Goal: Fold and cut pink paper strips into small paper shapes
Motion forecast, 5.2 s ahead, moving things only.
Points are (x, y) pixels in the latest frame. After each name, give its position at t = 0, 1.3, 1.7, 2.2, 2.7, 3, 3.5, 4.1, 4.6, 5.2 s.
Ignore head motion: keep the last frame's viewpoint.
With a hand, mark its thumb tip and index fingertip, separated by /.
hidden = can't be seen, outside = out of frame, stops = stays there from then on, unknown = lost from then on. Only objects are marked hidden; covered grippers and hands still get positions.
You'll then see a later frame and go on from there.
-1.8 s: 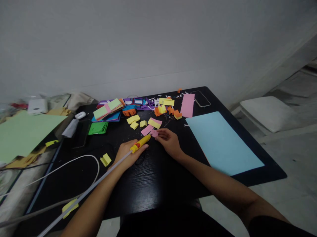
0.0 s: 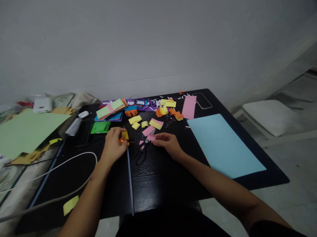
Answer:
small folded pink paper piece: (152, 138) (150, 146) (150, 146) (149, 147) (150, 145) (149, 142) (148, 141) (150, 144) stops
left hand: (125, 140)/(127, 132) (150, 147)/(148, 144) (148, 145)/(148, 146) (149, 145)/(149, 148) (147, 144)/(148, 146) (148, 143)/(148, 139) (148, 143)/(148, 141) (150, 145)/(151, 145) stops
right hand: (153, 143)/(153, 137) (150, 146)/(150, 146) (151, 142)/(151, 146) (149, 146)/(150, 147) (151, 143)/(150, 145) (150, 146)/(149, 142) (150, 145)/(149, 141) (150, 146)/(151, 140) (150, 147)/(152, 142) (149, 147)/(150, 146)

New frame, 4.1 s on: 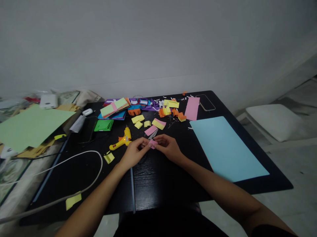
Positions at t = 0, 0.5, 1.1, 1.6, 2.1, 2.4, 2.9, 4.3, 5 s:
right hand: (153, 146)/(154, 140) (152, 146)/(154, 141) (151, 147)/(152, 146) (151, 147)/(152, 149) (152, 146)/(152, 147) stops

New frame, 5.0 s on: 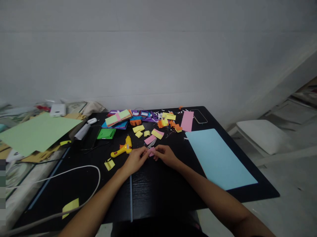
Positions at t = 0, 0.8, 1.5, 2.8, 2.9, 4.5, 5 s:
small folded pink paper piece: (152, 151) (155, 144) (144, 148) hidden hidden hidden hidden
long pink paper strip: (187, 120) (187, 120) (187, 120) (188, 121) (188, 121) (143, 168) (142, 169)
left hand: (151, 151)/(149, 157) (148, 149)/(146, 153) (145, 146)/(146, 143) (142, 146)/(144, 146) (142, 146)/(144, 146) (151, 149)/(146, 153) (152, 151)/(146, 153)
right hand: (151, 152)/(152, 154) (157, 144)/(159, 143) (157, 147)/(158, 145) (189, 127)/(189, 127) (192, 125)/(191, 126) unknown

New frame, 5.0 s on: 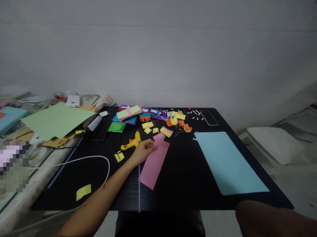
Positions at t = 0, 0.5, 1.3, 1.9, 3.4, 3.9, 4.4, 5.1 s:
long pink paper strip: (155, 163) (155, 163) (163, 171) (154, 165) (147, 174) (147, 173) stops
left hand: (162, 147)/(155, 149) (158, 145)/(155, 138) (166, 154)/(165, 151) (159, 143)/(160, 147) (160, 152)/(154, 154) (162, 154)/(154, 154) (158, 148)/(152, 153) (157, 146)/(152, 153)

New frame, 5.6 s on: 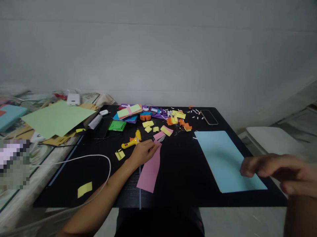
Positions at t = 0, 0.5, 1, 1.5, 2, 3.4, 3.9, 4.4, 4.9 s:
left hand: (158, 146)/(153, 152) (157, 145)/(154, 151) (157, 145)/(155, 151) (156, 144)/(153, 152) (156, 143)/(156, 146) (165, 152)/(166, 153) (165, 153)/(160, 156) (165, 151)/(162, 154) (164, 149)/(159, 153)
right hand: (282, 178)/(256, 175) (169, 145)/(169, 138) (163, 147)/(162, 146) (183, 130)/(186, 126) (162, 149)/(162, 147) (165, 148)/(165, 146) (166, 146)/(164, 149) (164, 148)/(165, 150) (163, 150)/(163, 152)

